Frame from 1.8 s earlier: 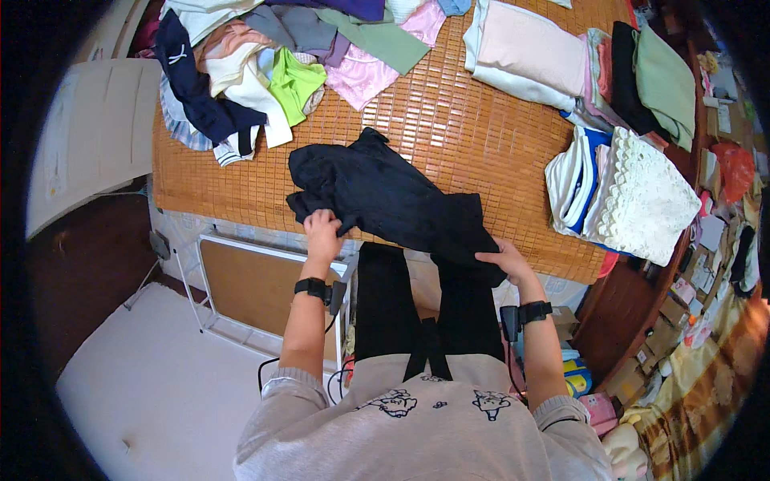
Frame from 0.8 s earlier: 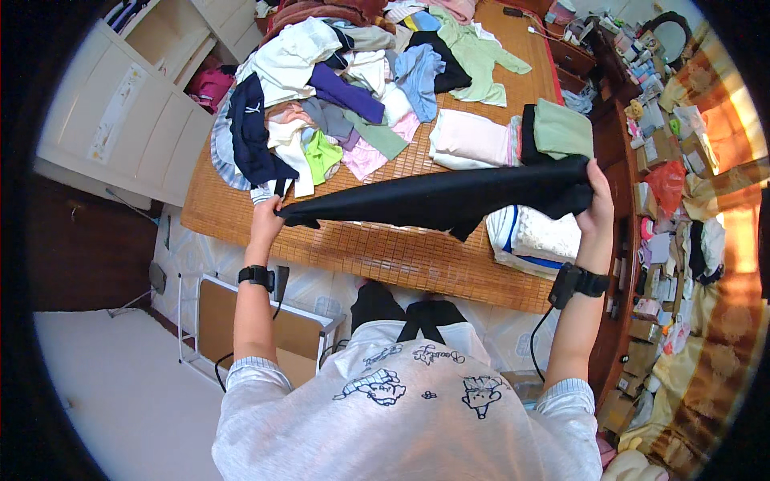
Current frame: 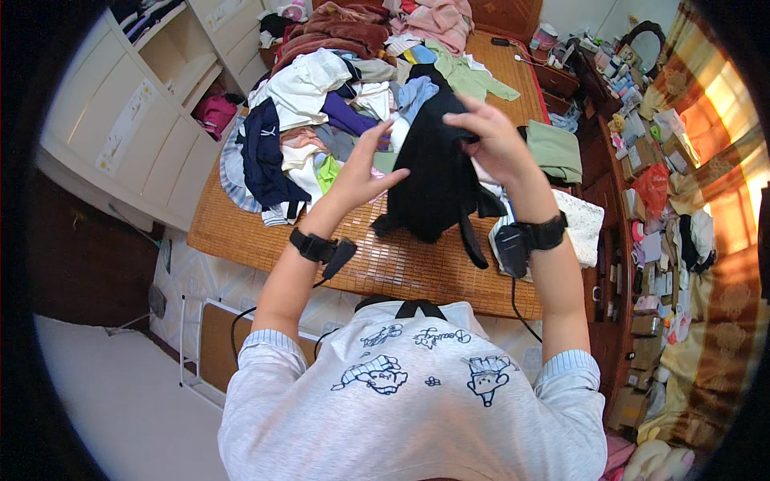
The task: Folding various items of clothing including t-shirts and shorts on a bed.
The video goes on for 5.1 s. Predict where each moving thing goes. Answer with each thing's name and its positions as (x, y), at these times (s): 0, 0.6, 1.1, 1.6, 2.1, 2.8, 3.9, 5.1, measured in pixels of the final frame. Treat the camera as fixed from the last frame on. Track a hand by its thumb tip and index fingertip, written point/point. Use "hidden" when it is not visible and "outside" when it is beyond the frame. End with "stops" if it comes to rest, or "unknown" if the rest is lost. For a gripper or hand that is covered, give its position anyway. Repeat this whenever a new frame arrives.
black t-shirt: (436, 168) (403, 223) (399, 191) (365, 249) (377, 264) (395, 161) (400, 264) (392, 255)
left hand: (403, 172)/(392, 124) (410, 194)/(419, 174) (410, 149)/(404, 135) (321, 243)/(320, 233) (322, 250)/(329, 243) (280, 148)/(281, 130) (347, 337)/(350, 330) (325, 265)/(321, 261)
right hand: (452, 116)/(442, 100) (416, 209)/(428, 171) (407, 215)/(416, 199) (424, 298)/(423, 288) (469, 274)/(466, 269) (543, 184)/(536, 169) (449, 338)/(446, 332) (434, 280)/(444, 260)

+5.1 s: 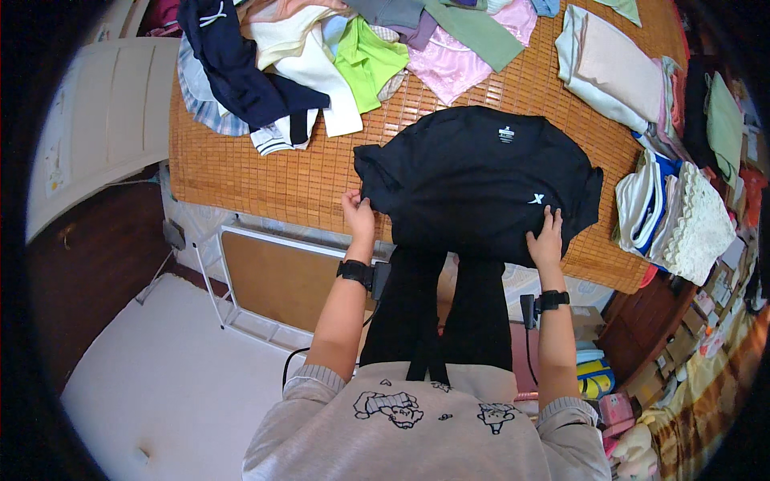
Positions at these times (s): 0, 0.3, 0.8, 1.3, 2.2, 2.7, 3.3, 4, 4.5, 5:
black t-shirt: (475, 186) (472, 187) (478, 186) (479, 188) (484, 190) (490, 189) (487, 181) (490, 181) (487, 188) (488, 188)
left hand: (367, 198)/(359, 192) (368, 190)/(373, 184) (369, 188)/(371, 185) (352, 191)/(352, 182) (356, 196)/(349, 185) (438, 207)/(438, 179) (439, 194)/(432, 145) (419, 207)/(401, 175) (411, 220)/(390, 216) (417, 216)/(400, 223)
right hand: (531, 234)/(550, 206) (533, 230)/(550, 205) (578, 211)/(598, 204) (579, 212)/(580, 216) (601, 216)/(603, 222) (537, 216)/(545, 198) (530, 191)/(549, 167) (549, 224)/(570, 204) (541, 239)/(567, 227) (543, 248)/(550, 248)

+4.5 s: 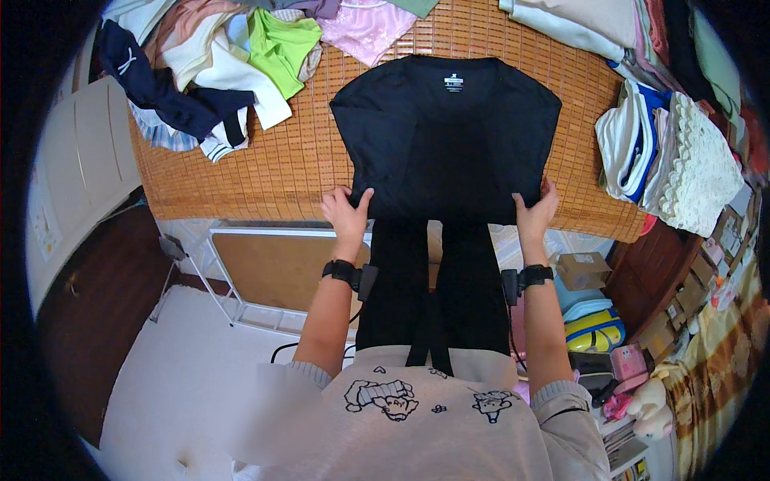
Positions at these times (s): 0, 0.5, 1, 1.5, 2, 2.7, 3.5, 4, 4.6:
black t-shirt: (445, 144) (448, 144) (449, 148) (451, 156) (455, 161) (456, 166) (449, 165) (454, 175) (447, 180)
left hand: (368, 192)/(347, 192) (373, 186)/(358, 196) (368, 186)/(368, 195) (365, 197)/(372, 199) (385, 233)/(386, 212) (383, 217)/(376, 214) (373, 221)/(379, 216) (387, 227)/(384, 223) (386, 244)/(383, 242)
right hand: (516, 192)/(545, 177) (521, 202)/(530, 200) (525, 214)/(523, 214) (533, 210)/(525, 207) (528, 242)/(522, 230) (522, 264)/(515, 249) (520, 258)/(520, 249) (527, 246)/(522, 239) (523, 255)/(520, 258)

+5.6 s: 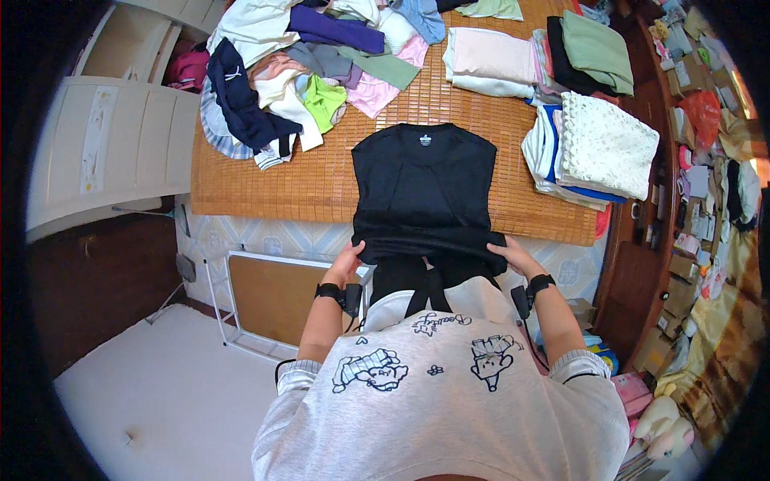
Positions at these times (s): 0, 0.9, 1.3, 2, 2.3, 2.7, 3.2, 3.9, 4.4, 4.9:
black t-shirt: (425, 196) (421, 219) (420, 226) (416, 218) (416, 225) (417, 225) (414, 199) (425, 176) (422, 170) (417, 161)
left hand: (365, 243)/(368, 239) (365, 275)/(364, 272) (361, 286)/(359, 282) (341, 259)/(337, 243) (340, 271)/(345, 260) (342, 283)/(346, 278) (323, 221)/(329, 215) (339, 140)/(340, 145) (380, 190)/(382, 161) (377, 200)/(371, 168)
right hand: (490, 247)/(487, 239) (496, 280)/(496, 278) (488, 298)/(491, 294) (508, 272)/(523, 252) (503, 288)/(505, 273) (496, 304)/(495, 294) (520, 249)/(523, 235) (519, 145)/(517, 157) (458, 189)/(463, 165) (453, 191)/(448, 153)

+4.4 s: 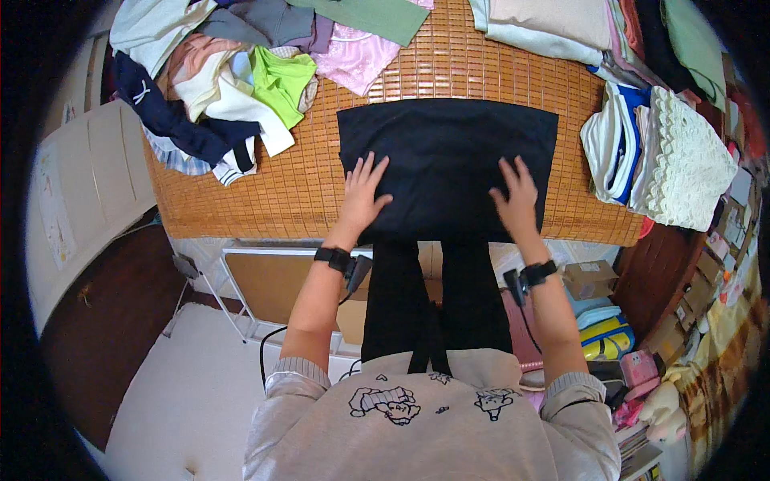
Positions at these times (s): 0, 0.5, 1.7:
black t-shirt: (445, 168) (435, 152) (465, 154)
left hand: (387, 198)/(385, 159) (385, 207)/(370, 167) (411, 117)/(410, 103)
right hand: (495, 192)/(503, 161) (485, 189)/(480, 139) (486, 212)/(503, 217)

